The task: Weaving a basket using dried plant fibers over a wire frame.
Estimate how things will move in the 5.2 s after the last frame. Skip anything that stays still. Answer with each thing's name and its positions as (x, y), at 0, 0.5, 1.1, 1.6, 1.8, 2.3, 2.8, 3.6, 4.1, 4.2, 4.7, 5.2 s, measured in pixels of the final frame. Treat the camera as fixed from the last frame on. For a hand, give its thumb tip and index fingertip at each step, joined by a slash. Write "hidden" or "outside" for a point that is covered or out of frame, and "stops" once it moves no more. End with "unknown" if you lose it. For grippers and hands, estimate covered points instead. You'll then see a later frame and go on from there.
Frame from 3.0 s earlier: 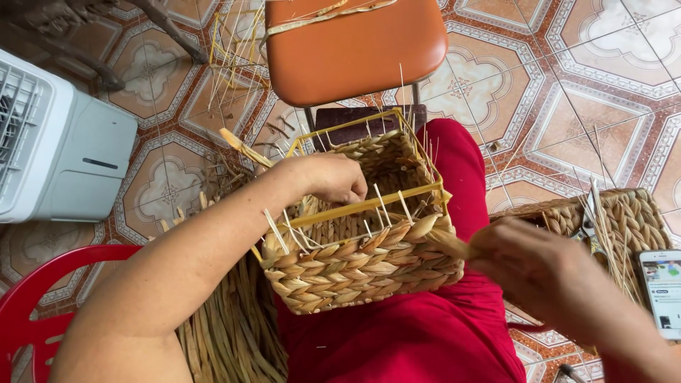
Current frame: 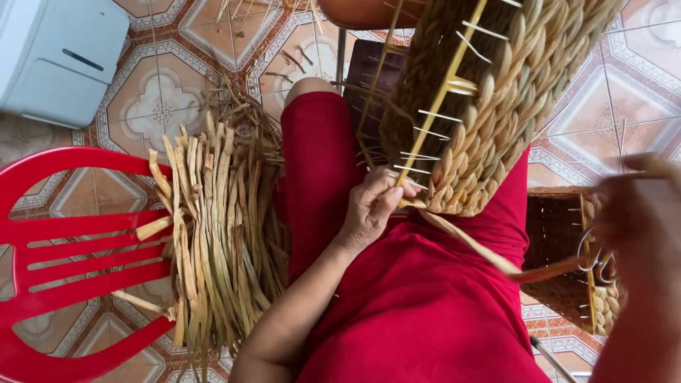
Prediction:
woven basket on yellow wire frame: (484, 96) (467, 98) (476, 95) (478, 94) (477, 93) (472, 94) (472, 94) (469, 97) (470, 96) (469, 96) (471, 97) (477, 96)
long twisted dried fiber strand: hidden (498, 247) (524, 226) (472, 275) (460, 270) (456, 267) (486, 284) (536, 265) (530, 258) (530, 258) (532, 259) (538, 261)
left hand: (398, 188)/(408, 196) (424, 193)/(409, 180) (424, 190)/(419, 185) (425, 193)/(424, 185) (426, 194)/(422, 179) (423, 194)/(425, 177) (426, 190)/(427, 183) (420, 187)/(427, 181) (420, 186)/(422, 184) (420, 187)/(419, 187) (412, 188)/(415, 184) (419, 188)/(433, 177)

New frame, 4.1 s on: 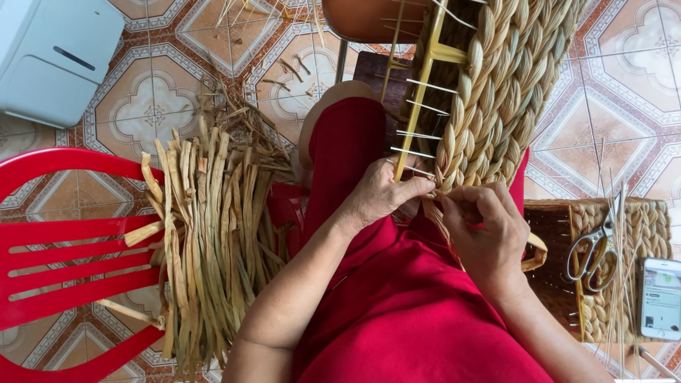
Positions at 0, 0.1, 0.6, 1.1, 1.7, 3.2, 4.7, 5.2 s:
long twisted dried fiber strand: (539, 253) (539, 253) (541, 254) (545, 258) (442, 221) (454, 256) (448, 241) (450, 235)
left hand: (430, 183)/(431, 182) (430, 183)/(428, 185) (423, 184)/(425, 181) (428, 185)/(441, 175) (381, 92)/(392, 80) (427, 162)/(438, 158) (427, 159)/(437, 157) (425, 164)/(430, 155)
right hand: (446, 197)/(459, 197) (446, 196)/(458, 197) (444, 194)/(457, 197) (443, 192)/(456, 199) (448, 251)/(449, 233) (446, 231)/(443, 218) (443, 175)/(437, 157) (444, 165)/(434, 166)

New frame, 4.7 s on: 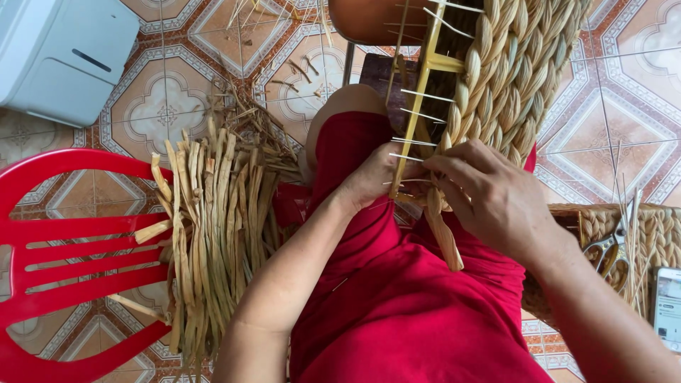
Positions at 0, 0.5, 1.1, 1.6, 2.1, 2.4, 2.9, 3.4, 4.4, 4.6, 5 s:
long twisted dried fiber strand: (447, 245) (448, 237) (391, 89) (403, 85) (428, 211) (430, 211) (422, 209) (424, 200) (393, 95) (391, 85) (391, 64)
left hand: (429, 162)/(439, 160) (427, 167)/(432, 158) (402, 117)/(404, 113) (393, 199)/(422, 186) (428, 222)/(424, 192) (428, 222)/(424, 192) (426, 165)/(427, 171) (427, 160)/(434, 159) (417, 134)/(417, 136) (415, 118)/(411, 117) (405, 91)/(406, 91)
right hand: (443, 178)/(437, 161) (445, 169)/(435, 169) (442, 183)/(430, 174) (444, 186)/(434, 177) (430, 127)/(434, 129) (439, 150)/(443, 142) (430, 205)/(446, 197) (439, 193)/(440, 184) (433, 185)/(437, 170) (436, 184)/(436, 173) (433, 182)/(432, 170)

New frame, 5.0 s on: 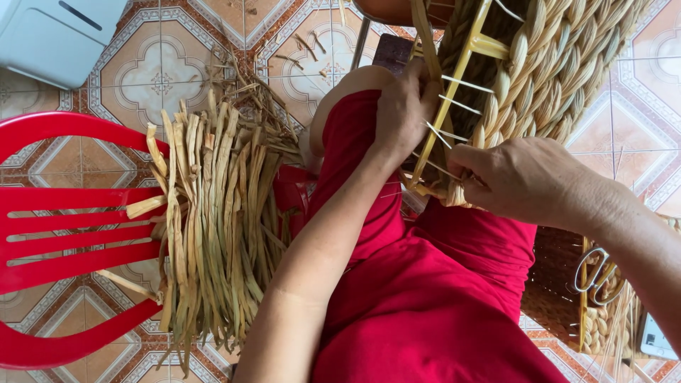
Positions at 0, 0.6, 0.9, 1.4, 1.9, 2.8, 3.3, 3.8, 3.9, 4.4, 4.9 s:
woven basket on yellow wire frame: (518, 87) (519, 85) (520, 85) (533, 102) (587, 104) (470, 220) (475, 198) (485, 204) (490, 207) (497, 217) (562, 265)
long twisted dried fiber strand: (428, 48) (431, 62) (439, 57) (395, 133) stops
metal scissors: (596, 270) (596, 270) (596, 270) (596, 270) (596, 270) (596, 270) (596, 270) (596, 270) (612, 258) (615, 282) (646, 326)
left hand: (433, 79)/(434, 79) (438, 131)/(446, 130) (444, 116)/(453, 115) (398, 189)/(418, 160) (503, 183)/(520, 170) (619, 179)/(575, 192) (507, 171)/(535, 136) (423, 227)/(434, 208) (424, 230)/(436, 209) (432, 237)/(449, 216) (541, 257)/(580, 239)
right hand: (460, 182)/(458, 168) (462, 183)/(459, 172) (462, 180)/(460, 168) (566, 195)/(588, 160) (607, 211)/(617, 159) (574, 249)/(529, 229) (579, 258)/(538, 237) (606, 279)/(628, 275) (594, 284)/(618, 280) (613, 293)/(628, 274) (624, 366)/(657, 324)

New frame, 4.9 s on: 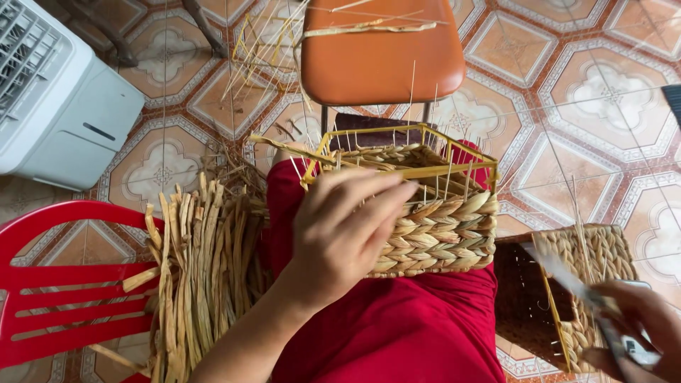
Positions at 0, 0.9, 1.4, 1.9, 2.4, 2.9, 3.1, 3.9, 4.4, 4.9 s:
metal scissors: (594, 303) (498, 209) (500, 219) (499, 218) (458, 220) (480, 229) (473, 218) (615, 186) (575, 264) (560, 277)
left hand: (404, 205)/(407, 182) (435, 125)/(422, 127) (426, 178)/(428, 178) (420, 161)/(414, 160) (376, 177)/(369, 167) (360, 135)/(348, 123) (365, 164)/(347, 153) (339, 183)/(335, 165) (346, 223)/(354, 206) (349, 227)/(361, 205)
right hand: (586, 345)/(600, 299) (504, 245)/(507, 199) (512, 264)/(507, 205) (521, 255)/(505, 210) (481, 254)/(462, 202) (495, 273)/(485, 217) (486, 266)/(482, 199) (575, 227)/(606, 189) (565, 289)/(591, 274) (404, 267)/(400, 209)

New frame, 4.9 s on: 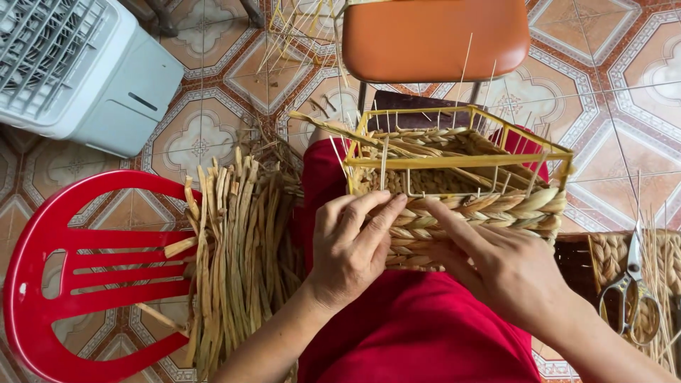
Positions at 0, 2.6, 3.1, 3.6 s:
woven basket on yellow wire frame: (455, 191) hidden (408, 199) (408, 199)
left hand: (386, 216)/(402, 195) (254, 211)/(255, 203) (263, 204)/(258, 204) (284, 262)/(296, 238)

